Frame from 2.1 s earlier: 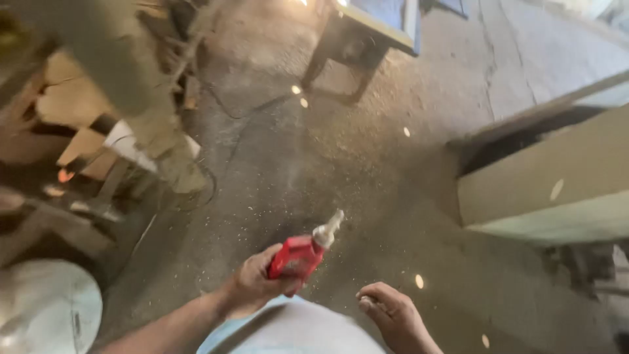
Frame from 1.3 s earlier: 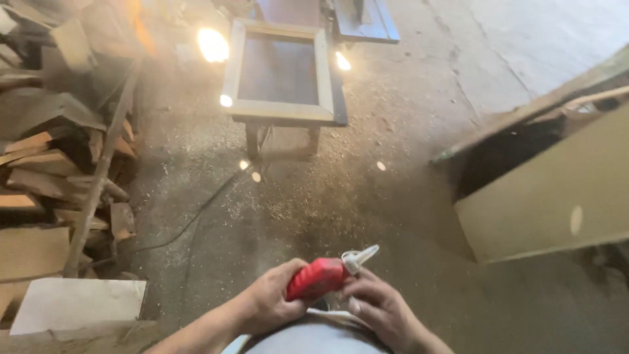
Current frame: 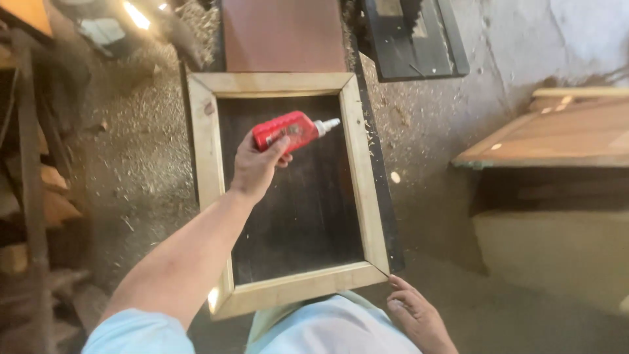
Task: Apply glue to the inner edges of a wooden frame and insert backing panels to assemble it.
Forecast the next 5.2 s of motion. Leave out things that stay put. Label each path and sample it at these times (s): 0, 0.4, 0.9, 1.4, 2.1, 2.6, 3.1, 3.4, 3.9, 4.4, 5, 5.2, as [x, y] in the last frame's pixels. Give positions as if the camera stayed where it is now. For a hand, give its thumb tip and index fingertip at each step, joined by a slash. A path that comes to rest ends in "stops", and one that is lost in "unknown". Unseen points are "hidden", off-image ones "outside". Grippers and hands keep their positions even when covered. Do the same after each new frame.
red glue bottle with white nozzle: [287, 133] [303, 96] [306, 93] [312, 94] [317, 116] [322, 134] [327, 162] [330, 181] [335, 222] [340, 256] [342, 267] [343, 263]
left hand: [287, 141]/[282, 133] [302, 100]/[297, 98] [307, 96]/[300, 94] [315, 97]/[305, 93] [321, 120]/[312, 117] [326, 138]/[316, 133] [332, 167]/[321, 164] [335, 187]/[324, 182] [339, 230]/[330, 224] [343, 263]/[332, 262] [345, 277]/[335, 269] [345, 274]/[338, 264]
right hand: [390, 305]/[386, 306] [401, 308]/[397, 311] [403, 310]/[399, 313] [401, 314]/[397, 315] [398, 314]/[393, 316] [399, 316]/[394, 319] [403, 328]/[397, 327] [408, 338]/[404, 336] [412, 349]/[407, 346] outside/[405, 349] outside/[405, 351] outside/[401, 350]

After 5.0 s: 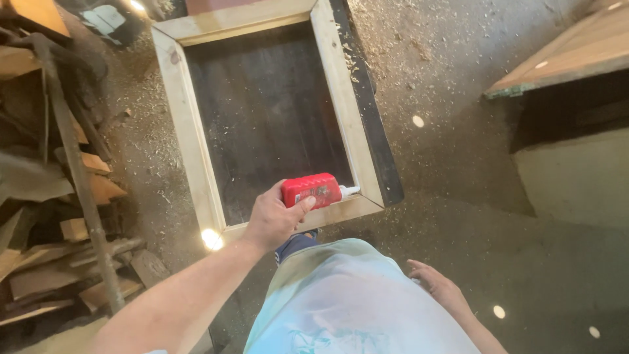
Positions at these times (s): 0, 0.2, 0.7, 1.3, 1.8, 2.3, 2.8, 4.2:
red glue bottle with white nozzle: [312, 192] [313, 187] [321, 162] [293, 156] [261, 174] [226, 187] [187, 192] [239, 311]
left hand: [313, 200]/[307, 195] [314, 197]/[310, 190] [317, 172]/[314, 165] [285, 164]/[286, 160] [251, 185]/[256, 176] [215, 198]/[222, 186] [174, 201]/[185, 190] [179, 352]/[227, 310]
right hand: [409, 300]/[406, 280] [403, 298]/[402, 280] [391, 290]/[390, 276] [385, 270]/[385, 272] [387, 278]/[387, 279] [380, 297]/[379, 297] [324, 313]/[323, 317] [303, 308]/[307, 306]

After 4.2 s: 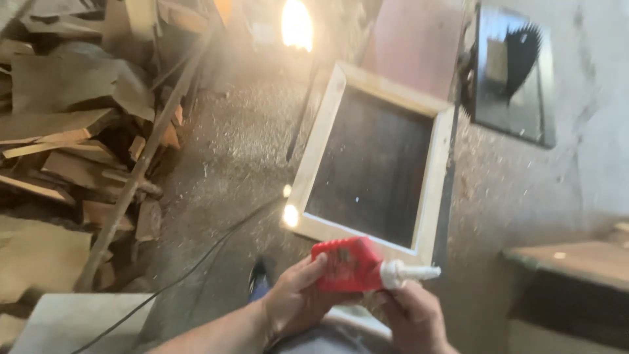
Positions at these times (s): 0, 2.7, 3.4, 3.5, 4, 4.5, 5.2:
red glue bottle with white nozzle: [348, 265] [378, 94] [372, 103] [371, 105] [363, 128] [355, 148] [344, 192]
left hand: [323, 257]/[358, 252] [252, 255]/[263, 266] [252, 265]/[261, 270] [250, 267]/[261, 272] [240, 274]/[249, 280] [229, 286]/[235, 293] [217, 290]/[224, 297]
right hand: [382, 297]/[384, 298] [378, 89]/[384, 86] [371, 99]/[379, 93] [370, 103]/[377, 96] [360, 125]/[370, 118] [352, 146]/[364, 137] [340, 189]/[352, 177]

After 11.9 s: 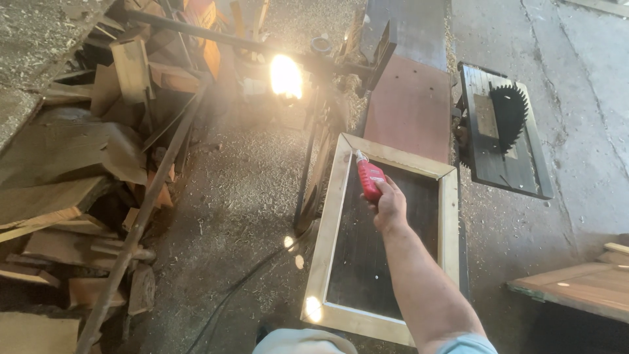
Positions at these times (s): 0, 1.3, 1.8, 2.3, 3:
red glue bottle with white nozzle: [371, 181] [422, 216] [359, 312] outside outside
right hand: [379, 180]/[388, 176] [419, 230]/[420, 210] [355, 337]/[355, 282] outside/[345, 325] outside

